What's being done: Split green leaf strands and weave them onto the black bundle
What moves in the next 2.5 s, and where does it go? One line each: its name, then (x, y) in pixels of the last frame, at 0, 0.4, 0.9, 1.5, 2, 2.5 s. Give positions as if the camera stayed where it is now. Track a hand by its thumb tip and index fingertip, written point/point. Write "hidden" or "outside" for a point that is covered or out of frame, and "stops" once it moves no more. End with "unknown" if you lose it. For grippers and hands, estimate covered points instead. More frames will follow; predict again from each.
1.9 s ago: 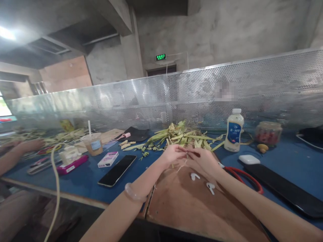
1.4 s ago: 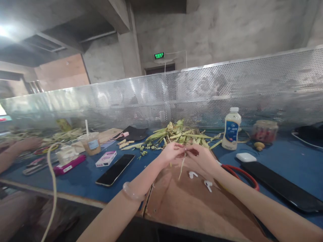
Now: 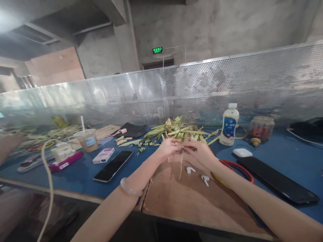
thin pale leaf strand: (182, 162) (183, 163) (184, 162) (185, 163) (184, 154) (184, 153)

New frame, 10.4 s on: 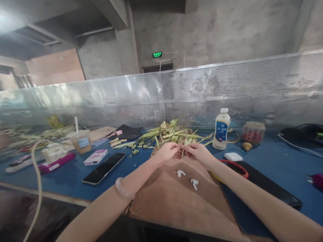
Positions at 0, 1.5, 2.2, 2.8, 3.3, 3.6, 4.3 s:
left hand: (183, 148)/(184, 151) (184, 155)/(184, 153) (186, 153)/(181, 147) (185, 154)/(182, 148) (183, 156)/(182, 150) (177, 145)/(180, 146) (159, 156)/(160, 148)
right hand: (183, 147)/(185, 153) (184, 152)/(183, 151) (184, 156)/(183, 157) (185, 157)/(184, 158) (185, 154)/(182, 155) (186, 150)/(183, 152) (187, 151)/(185, 154)

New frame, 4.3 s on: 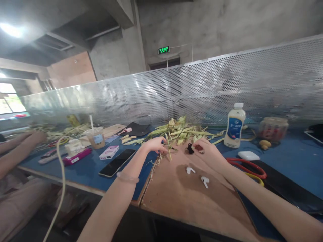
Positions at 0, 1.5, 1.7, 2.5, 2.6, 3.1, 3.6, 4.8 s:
green leaf strips: (169, 149) (190, 144) (191, 143) (188, 141) (189, 144) (190, 145) (193, 146) (193, 145)
left hand: (168, 152)/(168, 144) (187, 143)/(192, 139) (190, 145)/(195, 136) (189, 142)/(195, 135) (190, 142)/(195, 134) (191, 143)/(185, 130) (193, 146)/(189, 134) (194, 143)/(192, 144)
right hand: (196, 148)/(195, 151) (194, 142)/(192, 142) (197, 140)/(195, 140) (197, 141)/(194, 140) (197, 142)/(193, 140) (197, 143)/(194, 142) stops

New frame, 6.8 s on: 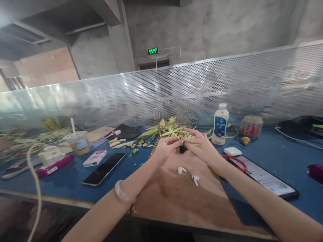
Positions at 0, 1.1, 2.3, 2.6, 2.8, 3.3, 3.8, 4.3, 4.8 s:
left hand: (183, 142)/(185, 139) (182, 143)/(184, 141) (185, 144)/(178, 128) (184, 146)/(183, 143) (183, 145)/(182, 145) (183, 145)/(183, 145) (183, 146)/(182, 146) (181, 138)/(184, 143) (184, 147)/(185, 148)
right hand: (187, 142)/(180, 142) (186, 141)/(183, 144) (189, 140)/(189, 146) (187, 142)/(188, 146) (186, 144)/(187, 148) (187, 144)/(188, 148) (188, 145)/(186, 148) (188, 143)/(187, 146) (185, 145)/(183, 148)

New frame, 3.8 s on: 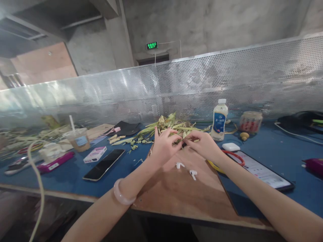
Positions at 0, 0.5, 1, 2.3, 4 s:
red and yellow scissors: (227, 159) (227, 159) (227, 159) (227, 159) (202, 146)
black yarn bundle: (183, 144) (183, 143) (181, 144) (178, 148) (171, 152)
green leaf strips: (181, 139) (181, 139) (178, 139) (165, 134) (156, 133)
left hand: (181, 142)/(181, 142) (179, 134)/(182, 139) (182, 143)/(183, 144) (161, 132)/(163, 132) (153, 128)/(155, 128)
right hand: (186, 141)/(184, 143) (186, 139)/(185, 142) (182, 141)/(181, 144) (167, 126)/(168, 129) (191, 144)/(198, 154)

